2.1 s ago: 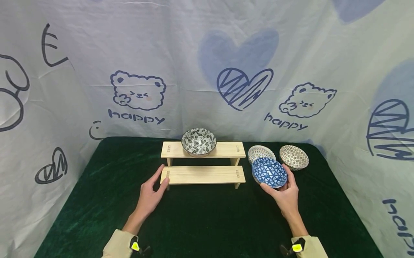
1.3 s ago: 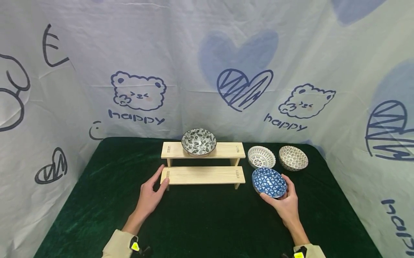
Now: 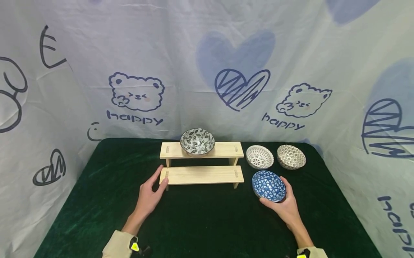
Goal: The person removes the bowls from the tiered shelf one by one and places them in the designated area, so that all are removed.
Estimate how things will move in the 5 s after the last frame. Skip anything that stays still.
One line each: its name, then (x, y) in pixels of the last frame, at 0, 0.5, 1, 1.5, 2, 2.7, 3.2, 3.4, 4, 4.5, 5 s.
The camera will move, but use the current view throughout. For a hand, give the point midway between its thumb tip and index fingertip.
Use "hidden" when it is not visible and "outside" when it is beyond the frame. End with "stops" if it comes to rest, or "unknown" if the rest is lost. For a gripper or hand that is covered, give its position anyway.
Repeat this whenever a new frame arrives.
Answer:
right hand: (268, 182) (271, 180) (264, 173) (248, 169) (229, 166) (219, 157) (213, 152) (211, 150) (206, 145) (205, 143) (202, 141)

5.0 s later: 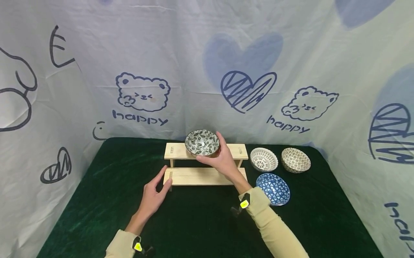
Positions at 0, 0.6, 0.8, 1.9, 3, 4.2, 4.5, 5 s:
black and white floral bowl: (202, 143) (203, 143) (203, 143) (216, 146) (236, 151) (267, 160) (275, 165) (292, 170)
right hand: (207, 142) (206, 143) (206, 143) (218, 145) (238, 151) (267, 160) (274, 163) (289, 169)

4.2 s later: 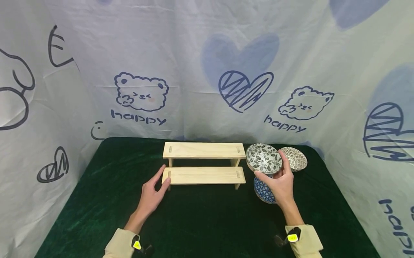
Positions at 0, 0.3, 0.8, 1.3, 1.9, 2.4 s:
black and white floral bowl: (264, 159) (272, 163) (288, 169) (301, 175) (304, 182) (303, 186)
right hand: (264, 158) (271, 162) (286, 167) (299, 173) (301, 180) (300, 184)

